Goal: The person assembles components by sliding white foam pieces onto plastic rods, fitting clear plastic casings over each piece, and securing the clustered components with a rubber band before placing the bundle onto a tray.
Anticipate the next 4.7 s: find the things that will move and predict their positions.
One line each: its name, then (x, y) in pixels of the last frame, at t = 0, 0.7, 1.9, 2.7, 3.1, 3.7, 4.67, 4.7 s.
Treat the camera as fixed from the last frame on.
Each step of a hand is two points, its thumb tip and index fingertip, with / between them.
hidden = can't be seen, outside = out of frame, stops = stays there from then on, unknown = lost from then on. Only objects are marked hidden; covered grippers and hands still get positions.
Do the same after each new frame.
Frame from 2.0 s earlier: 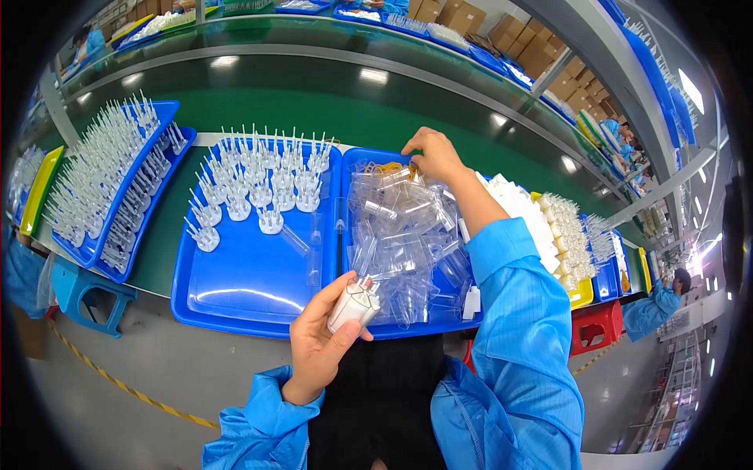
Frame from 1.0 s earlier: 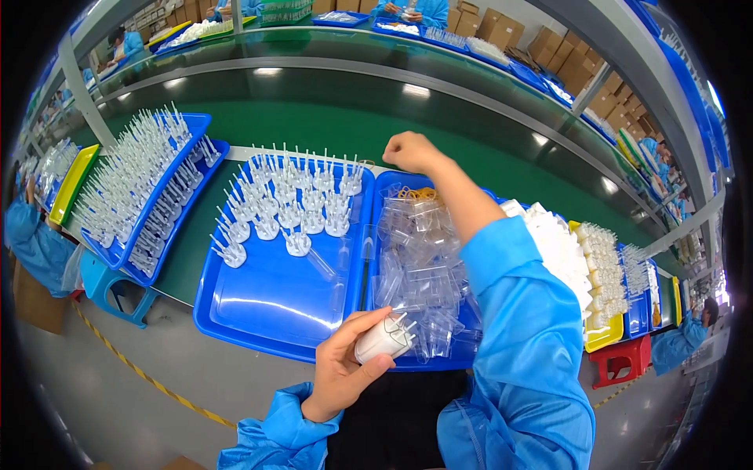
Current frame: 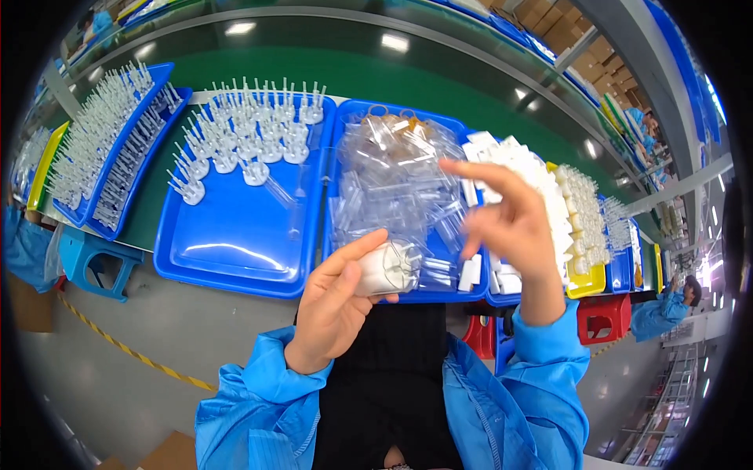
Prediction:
bundle of cased white foam pieces: (386, 269) (425, 291) (586, 284) hidden hidden hidden hidden hidden
yellow rubber band: (468, 223) (454, 298) (585, 285) hidden hidden hidden hidden hidden
white plastic base with rods: (255, 172) (255, 172) (255, 172) (255, 172) (242, 171) (394, 263) (431, 279) (430, 280)
white foam piece: hidden hidden hidden hidden (498, 267) (530, 245) (462, 288) (462, 288)
left hand: (359, 274)/(382, 234) (382, 283)/(415, 253) (416, 303)/(411, 260) (226, 196)/(216, 191) (228, 177)/(223, 165) (366, 271)/(365, 259) (418, 290)/(426, 279) (418, 290)/(426, 279)
right hand: (466, 222)/(457, 168) (510, 293)/(508, 295) (575, 285)/(598, 274) (525, 275)/(534, 258) (495, 270)/(493, 256) (528, 250)/(531, 240) (478, 285)/(497, 268) (476, 285)/(497, 268)

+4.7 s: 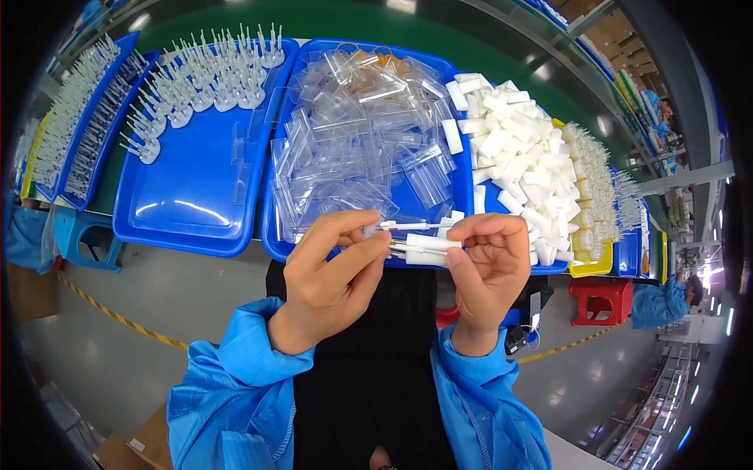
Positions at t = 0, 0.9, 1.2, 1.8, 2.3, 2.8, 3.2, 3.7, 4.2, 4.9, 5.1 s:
white plastic base with rods: (388, 236) (389, 241) (390, 240) (386, 245) (402, 235) (409, 239) (406, 237) (407, 263) (410, 244) stops
white foam piece: (432, 250) (402, 251) (396, 248) (391, 259) (407, 251) (415, 256) (416, 255) (415, 278) (421, 262) (411, 259) (414, 265)
white foam piece: hidden hidden (520, 224) (513, 224) (469, 234) (460, 237) (423, 235) (414, 266) (425, 248) (415, 241) (418, 247)
white foam piece: hidden hidden hidden hidden hidden hidden hidden hidden (487, 204) (469, 240) (470, 237)
left hand: (378, 249)/(385, 235) (381, 264)/(397, 227) (374, 263)/(382, 233) (378, 241)/(372, 236) (379, 241)/(381, 235) (390, 244)/(394, 236) (391, 253)/(399, 230) (386, 268)/(399, 251) (396, 251)/(399, 237) (386, 250)/(393, 236) (389, 253)/(395, 242)
right hand: (451, 248)/(480, 228) (422, 265)/(436, 247) (519, 228)/(523, 214) (525, 218)/(535, 211) (471, 246)/(491, 236) (477, 235)/(492, 230) (444, 255)/(454, 239) (420, 293)/(436, 258) (479, 211)/(487, 189) (486, 234)/(498, 225) (489, 236)/(501, 229)

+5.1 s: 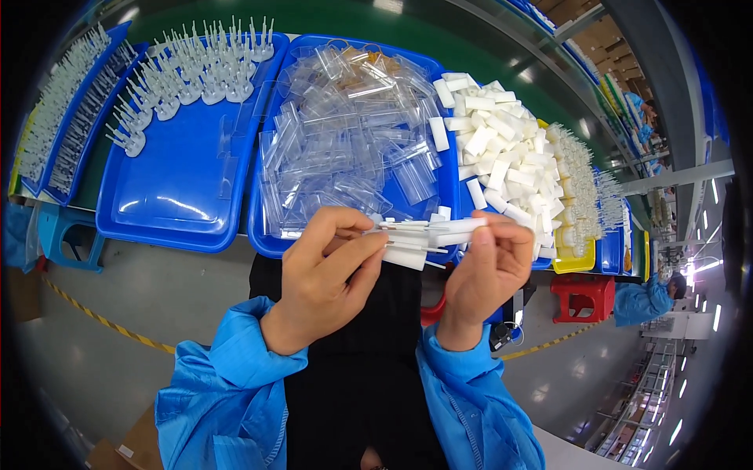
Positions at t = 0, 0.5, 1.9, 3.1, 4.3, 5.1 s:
white plastic base with rods: (394, 237) (392, 241) (395, 238) (402, 232) (411, 249) (401, 234)
white foam piece: (458, 231) (409, 244) (410, 226) hidden hidden hidden
white foam piece: hidden hidden (487, 258) (414, 243) hidden hidden
white foam piece: hidden hidden hidden hidden (482, 193) (443, 237)
left hand: (378, 246)/(384, 235) (378, 258)/(388, 230) (379, 247)/(381, 232) (375, 246)/(394, 224) (398, 250)/(398, 240) (386, 247)/(391, 237)
right hand: (476, 230)/(489, 223) (422, 255)/(441, 234) (500, 256)/(520, 247) (423, 263)/(443, 246) (478, 197)/(477, 182) (450, 242)/(458, 234)

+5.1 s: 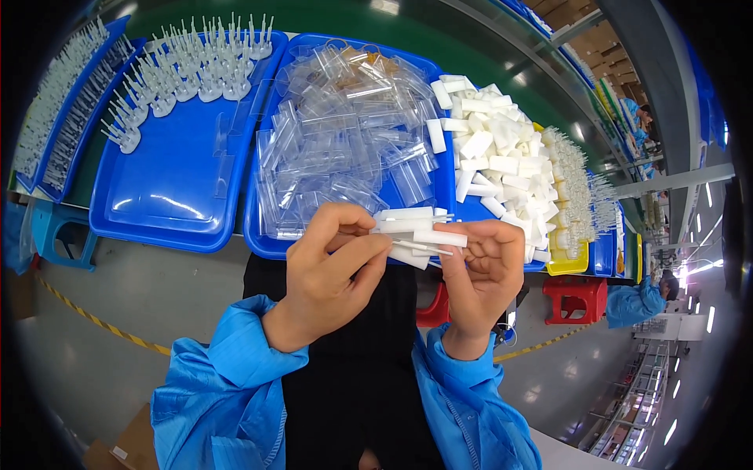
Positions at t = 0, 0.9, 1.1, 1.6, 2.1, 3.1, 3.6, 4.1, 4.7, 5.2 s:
white plastic base with rods: (398, 235) (422, 256) (423, 263) (414, 276) (419, 286) (362, 246) (366, 245) (357, 249) (354, 247) (356, 254)
clear plastic casing: hidden hidden hidden hidden hidden (457, 238) (423, 308) (441, 248) (423, 260) (420, 255)
left hand: (383, 248)/(388, 238) (389, 270)/(393, 228) (393, 307)/(422, 246) (390, 293)/(426, 254) (407, 322)/(403, 229) (365, 273)/(364, 222) (372, 272)/(372, 240) (367, 272)/(362, 245) (369, 269)/(361, 244) (370, 275)/(366, 250)
right hand: (446, 244)/(455, 235) (417, 290)/(473, 170) (395, 277)/(422, 180) (392, 271)/(384, 206) (390, 281)/(399, 225) (467, 247)/(472, 226) (422, 292)/(406, 247) (456, 252)/(450, 210) (430, 267)/(433, 222) (422, 259)/(427, 221)

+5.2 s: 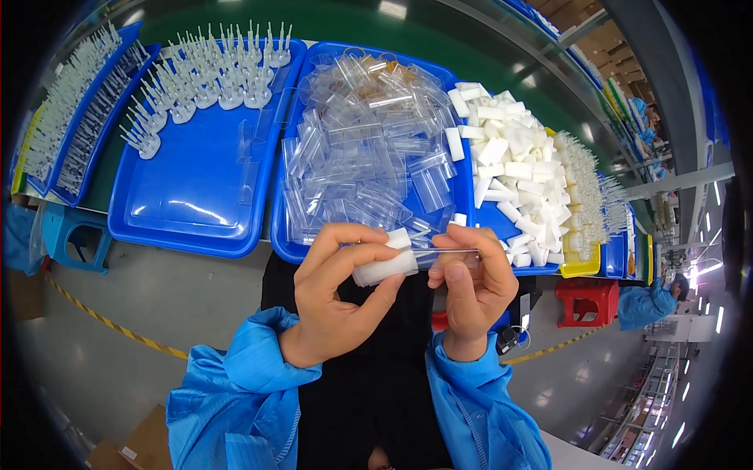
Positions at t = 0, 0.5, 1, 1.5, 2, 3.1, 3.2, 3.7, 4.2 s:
white plastic base with rods: (384, 258) (391, 252) (392, 238) (391, 233) (393, 232) (368, 238) stops
clear plastic casing: (445, 258) (444, 242) (424, 220) (417, 221) (400, 236) hidden hidden hidden hidden
clear plastic casing: hidden hidden hidden hidden hidden (457, 190) (456, 230) (437, 258) (460, 240)
left hand: (396, 278)/(393, 254) (392, 273)/(398, 244) (396, 258)/(386, 218) (395, 255)/(375, 219) (401, 256)/(373, 212) (376, 267)/(361, 225) (381, 270)/(372, 234) (382, 263)/(380, 230) (384, 265)/(382, 233)
right hand: (446, 262)/(451, 226) (443, 243)/(463, 202) (364, 270)/(454, 190) (373, 257)/(443, 191) (372, 257)/(434, 212) (448, 202)/(463, 179) (440, 240)/(459, 208) (422, 277)/(439, 245) (476, 248)/(475, 225)

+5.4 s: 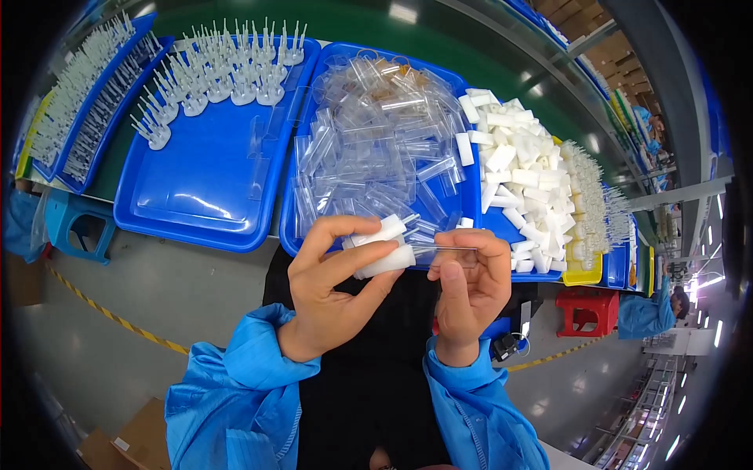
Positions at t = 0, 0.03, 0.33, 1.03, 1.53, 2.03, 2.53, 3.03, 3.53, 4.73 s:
white plastic base with rods: (380, 247) (380, 247) (376, 245) (401, 234) (401, 235) (352, 212) (376, 234) (389, 241) stops
clear plastic casing: (442, 255) (443, 255) (428, 244) (421, 225) (408, 235) hidden hidden hidden hidden hidden
clear plastic casing: hidden hidden hidden hidden hidden (435, 202) (427, 197) (445, 284) (469, 257) (442, 251)
left hand: (392, 270)/(395, 243) (392, 270)/(396, 244) (390, 267)/(393, 243) (402, 259)/(387, 212) (411, 264)/(390, 217) (362, 242)/(338, 187) (382, 263)/(373, 219) (398, 268)/(399, 229) (399, 264)/(402, 236) (396, 267)/(398, 239)
right hand: (445, 262)/(460, 234) (445, 262)/(460, 234) (432, 250)/(439, 219) (386, 257)/(443, 201) (373, 263)/(427, 203) (434, 226)/(448, 190) (432, 206)/(439, 191) (434, 293)/(452, 266) (463, 270)/(470, 238) (454, 256)/(456, 235)

